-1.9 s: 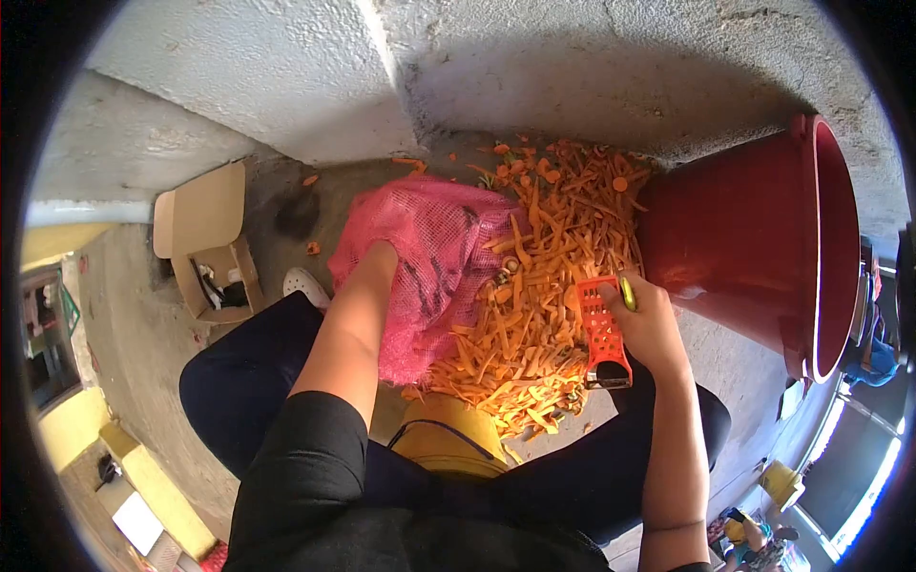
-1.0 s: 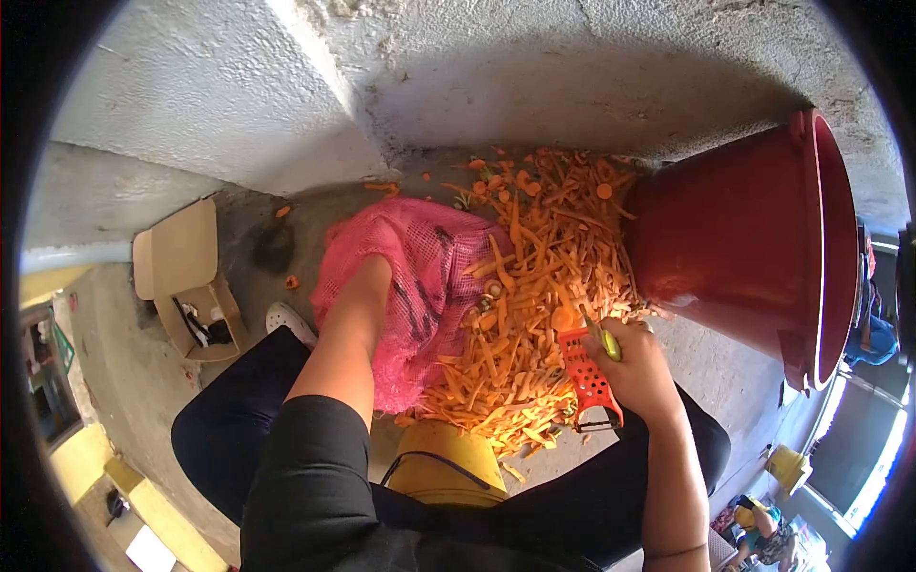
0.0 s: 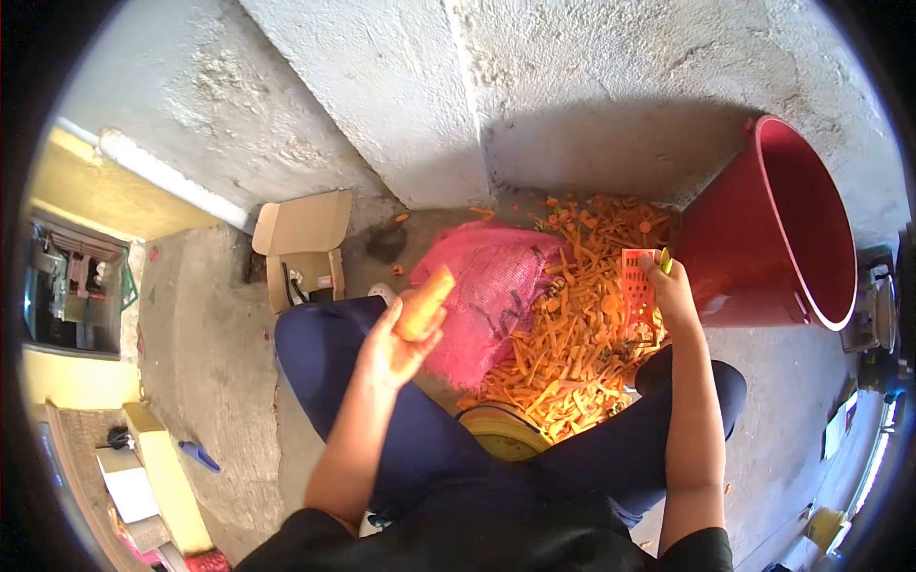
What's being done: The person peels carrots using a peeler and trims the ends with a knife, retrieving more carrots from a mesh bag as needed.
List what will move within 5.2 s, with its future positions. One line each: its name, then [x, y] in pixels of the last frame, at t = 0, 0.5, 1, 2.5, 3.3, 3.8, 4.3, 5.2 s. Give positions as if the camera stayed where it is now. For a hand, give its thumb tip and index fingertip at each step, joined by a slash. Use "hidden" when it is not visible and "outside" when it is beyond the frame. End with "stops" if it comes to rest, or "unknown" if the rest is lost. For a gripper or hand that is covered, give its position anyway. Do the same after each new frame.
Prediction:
orange plastic grater-peeler: [638, 290] [621, 369] [559, 396] [615, 328] [541, 385] [645, 310] [547, 382] [553, 381]
small knife with yellow-green handle: [667, 256] [675, 331] [620, 363] [665, 307] [598, 356] [697, 300] [600, 351] [608, 355]
thick carrot: [425, 303] [533, 392] [546, 414] [543, 414] [530, 405] [541, 401] stops
left hand: [395, 300]/[419, 291] [533, 374]/[564, 375] [541, 374]/[568, 376] [534, 382]/[561, 402] [526, 364]/[554, 369] [531, 379]/[555, 393] [528, 365]/[559, 374] [533, 365]/[560, 370]
right hand: [643, 253]/[635, 264] [631, 331]/[626, 327] [581, 362]/[594, 353] [644, 300]/[654, 299] [560, 350]/[572, 340] [670, 286]/[676, 288] [568, 347]/[580, 339] [571, 349]/[583, 339]

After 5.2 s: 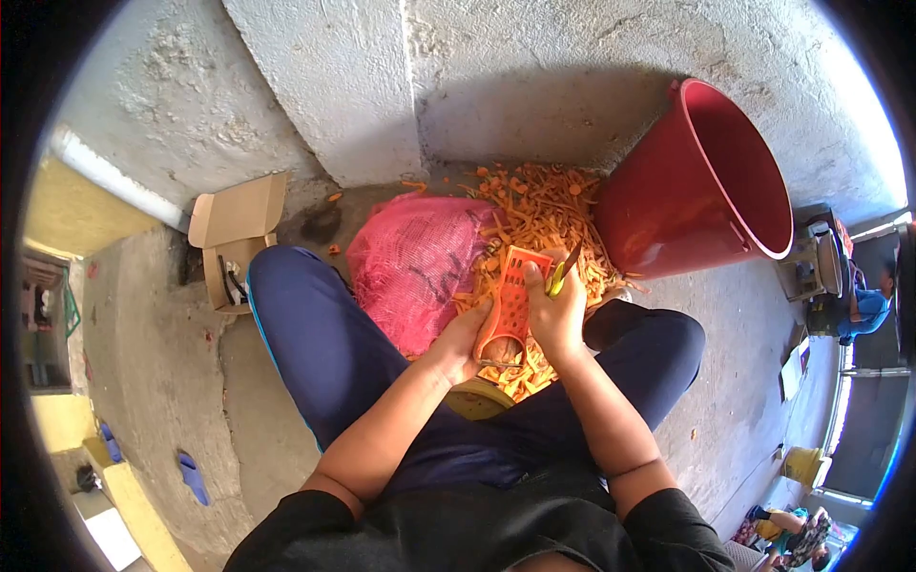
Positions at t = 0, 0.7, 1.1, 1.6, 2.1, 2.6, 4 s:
orange plastic grater-peeler: [512, 303] [515, 303] [557, 258] [506, 309] [576, 247] [508, 307] [513, 301]
small knife with yellow-green handle: [563, 270] [571, 273] [602, 237] [552, 279] [629, 229] [554, 274] [562, 269]
left hand: [488, 298]/[514, 302] [488, 304]/[514, 311] [494, 309]/[520, 326] [486, 300]/[513, 305] stops
right hand: [526, 267]/[536, 259] [533, 265]/[542, 257] [577, 228]/[585, 231] [518, 273]/[529, 264] [595, 220]/[602, 222] [522, 269]/[531, 263] [528, 265]/[534, 261]

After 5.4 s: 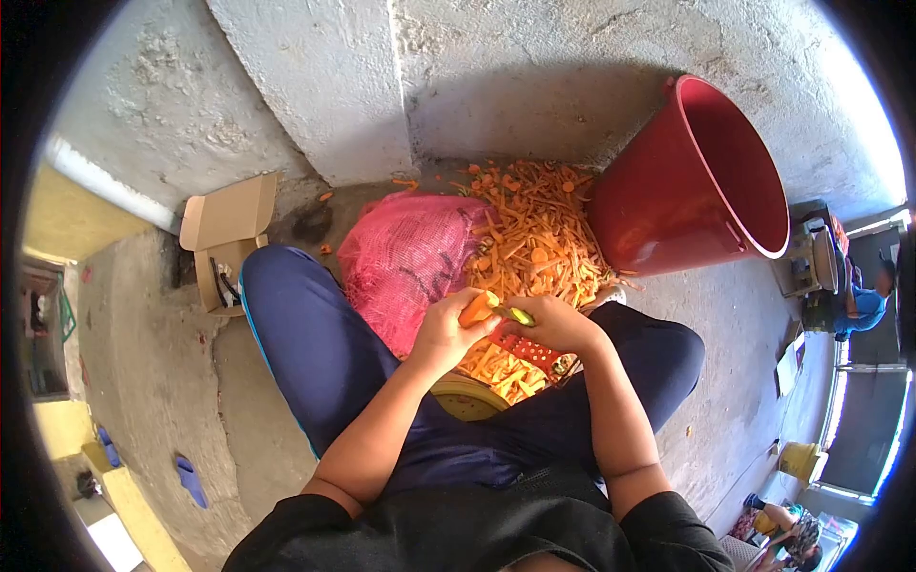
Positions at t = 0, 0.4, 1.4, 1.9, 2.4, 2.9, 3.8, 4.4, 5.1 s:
orange plastic grater-peeler: [531, 350] [533, 350] [497, 352] [534, 331] [526, 352] [518, 352] [515, 344] [625, 301] [605, 251]
small knife with yellow-green handle: [508, 312] [510, 309] [525, 285] [532, 273] [505, 309] [504, 312] [506, 296] [652, 258] [615, 209]
thick carrot: [478, 309] [479, 308] [509, 343] [496, 311] [478, 300] [478, 305] [490, 325] [708, 189] hidden
left hand: [495, 319]/[488, 301] [495, 316]/[488, 298] [533, 358]/[532, 328] [496, 332]/[493, 293] [490, 316]/[480, 290] [484, 323]/[480, 300] [508, 340]/[500, 313] [710, 200]/[706, 151] [365, 301]/[364, 303]
right hand: [508, 328]/[503, 309] [508, 327]/[505, 310] [478, 337]/[468, 322] [511, 283]/[509, 280] [510, 315]/[513, 307] [503, 321]/[509, 310] [511, 306]/[518, 306] [646, 270]/[647, 276] [605, 220]/[613, 224]

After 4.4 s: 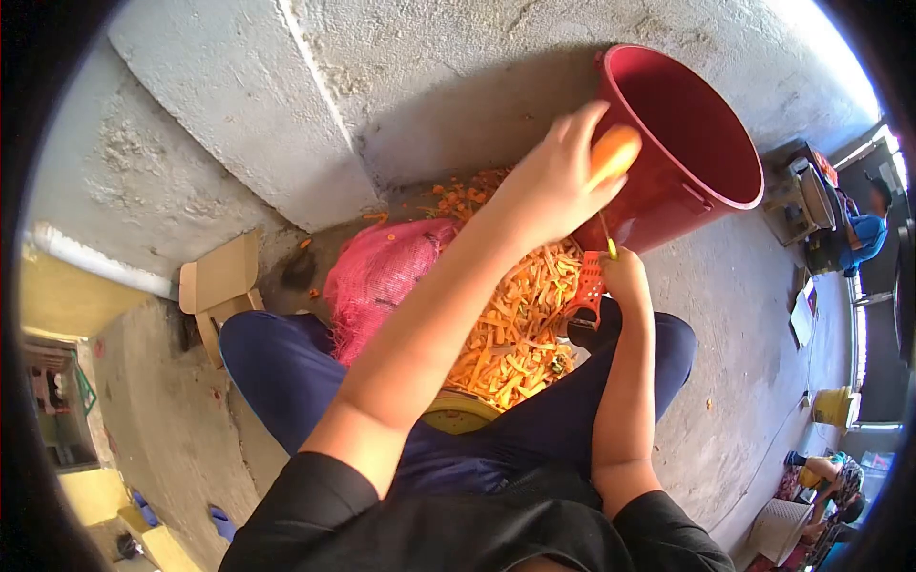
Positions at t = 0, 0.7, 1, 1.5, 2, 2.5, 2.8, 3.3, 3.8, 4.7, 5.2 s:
orange plastic grater-peeler: [588, 290] [551, 246] [516, 223] [494, 218] [492, 213] [493, 210] [495, 213] [494, 212] [511, 210] [454, 326] [541, 234]
small knife with yellow-green handle: [608, 240] [553, 201] [510, 184] [492, 185] [492, 187] [499, 187] [501, 190] [496, 183] [536, 163] [518, 285] [591, 216]
long carrot: hidden hidden hidden hidden hidden hidden hidden hidden [397, 294] [444, 351] [461, 363]
left hand: [617, 168]/[598, 117] [353, 335]/[353, 338] [389, 322]/[397, 322] [389, 280]/[389, 285] [390, 268]/[389, 273] [390, 266]/[388, 271] [388, 268]/[386, 274] [384, 297]/[381, 304] [390, 272]/[406, 287] [425, 322]/[459, 321] [443, 339]/[481, 355]
right hand: [603, 255]/[608, 260] [544, 214]/[556, 217] [510, 193]/[522, 193] [495, 193]/[499, 189] [495, 195]/[497, 189] [498, 192]/[501, 188] [499, 194]/[503, 192] [496, 190]/[504, 188] [512, 176]/[504, 179] [459, 290]/[473, 274] [555, 208]/[562, 209]

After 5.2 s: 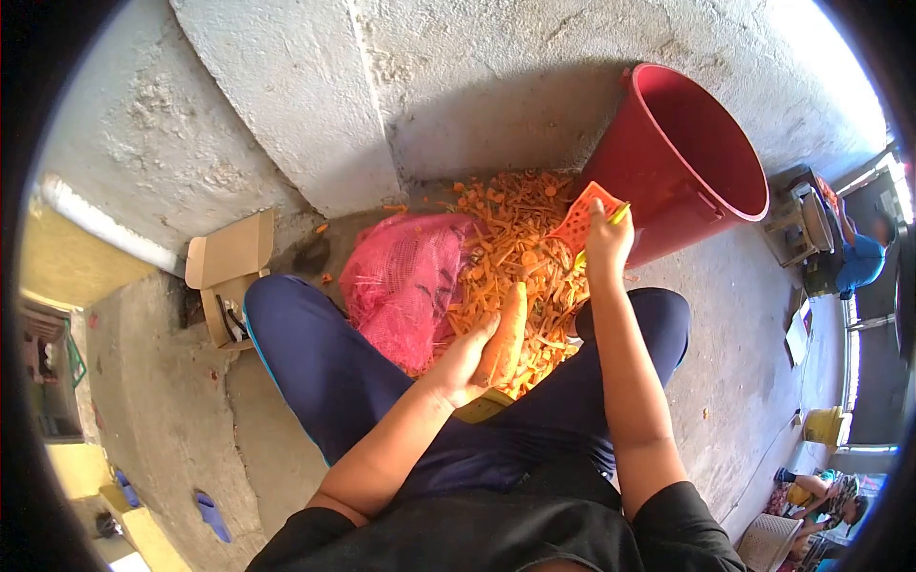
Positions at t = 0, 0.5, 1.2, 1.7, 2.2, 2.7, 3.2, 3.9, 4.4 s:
orange plastic grater-peeler: [578, 223] [504, 298] [502, 297] [505, 302] [541, 267] [525, 277] [508, 303] [541, 271] [546, 258]
small knife with yellow-green handle: [624, 210] [553, 273] [558, 272] [560, 276] [605, 243] [581, 245] [566, 278] [608, 252] [599, 237]
long carrot: [504, 336] [490, 340] [487, 335] [489, 341] [488, 330] [494, 347] [484, 330] [482, 337] [497, 352]
left hand: [489, 311]/[522, 329] [477, 296]/[509, 303] [477, 297]/[507, 299] [479, 298]/[508, 302] [474, 301]/[504, 311] [483, 303]/[513, 314] [474, 297]/[506, 304] [475, 300]/[505, 311] [487, 312]/[516, 330]
right hand: [593, 200]/[598, 202] [509, 268]/[521, 252] [511, 265]/[524, 251] [513, 269]/[523, 259] [559, 237]/[564, 229] [542, 241]/[552, 235] [515, 268]/[528, 254] [556, 241]/[566, 234] [565, 229]/[576, 224]

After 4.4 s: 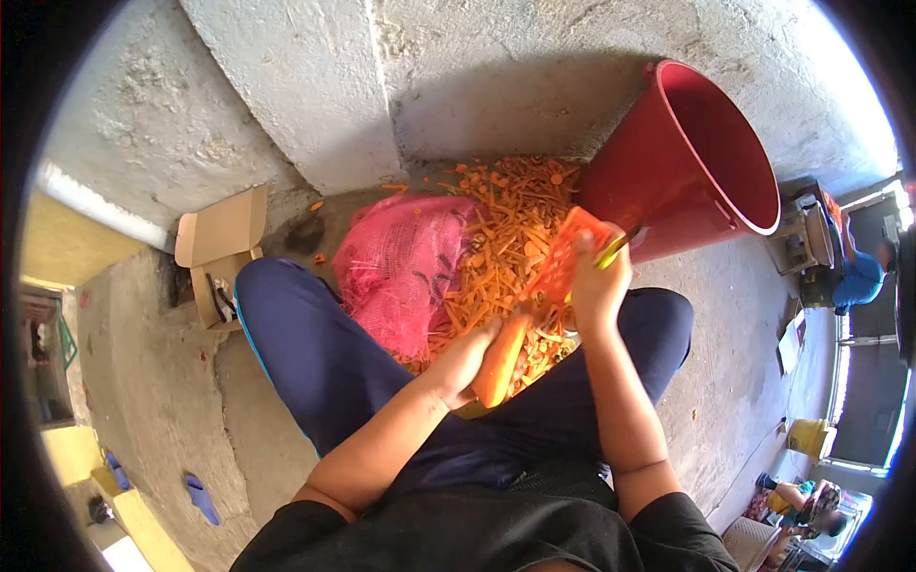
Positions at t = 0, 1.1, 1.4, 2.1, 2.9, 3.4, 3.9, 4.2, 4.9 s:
orange plastic grater-peeler: [561, 262] [613, 245] [537, 308] [584, 264] [592, 259] [513, 325] [611, 241] [596, 250] [509, 301]
small knife with yellow-green handle: [620, 245] [667, 234] [607, 285] [646, 247] [653, 245] [569, 297] [659, 226] [649, 233] [572, 276]
long carrot: [502, 357] [506, 358] [491, 343] [501, 354] [501, 360] [494, 368] [492, 357] [485, 334] [471, 325]
left hand: [494, 316]/[524, 335] [496, 327]/[521, 335] [483, 304]/[516, 309] [491, 320]/[522, 334] [496, 327]/[527, 347] [489, 315]/[518, 321] [484, 318]/[514, 350] [493, 323]/[504, 330] [464, 300]/[490, 303]
right hand: [584, 233]/[596, 228] [638, 218]/[644, 220] [554, 272]/[561, 259] [607, 233]/[612, 232] [616, 231]/[620, 232] [528, 289]/[541, 276] [637, 215]/[640, 220] [616, 224]/[616, 225] [523, 268]/[529, 258]

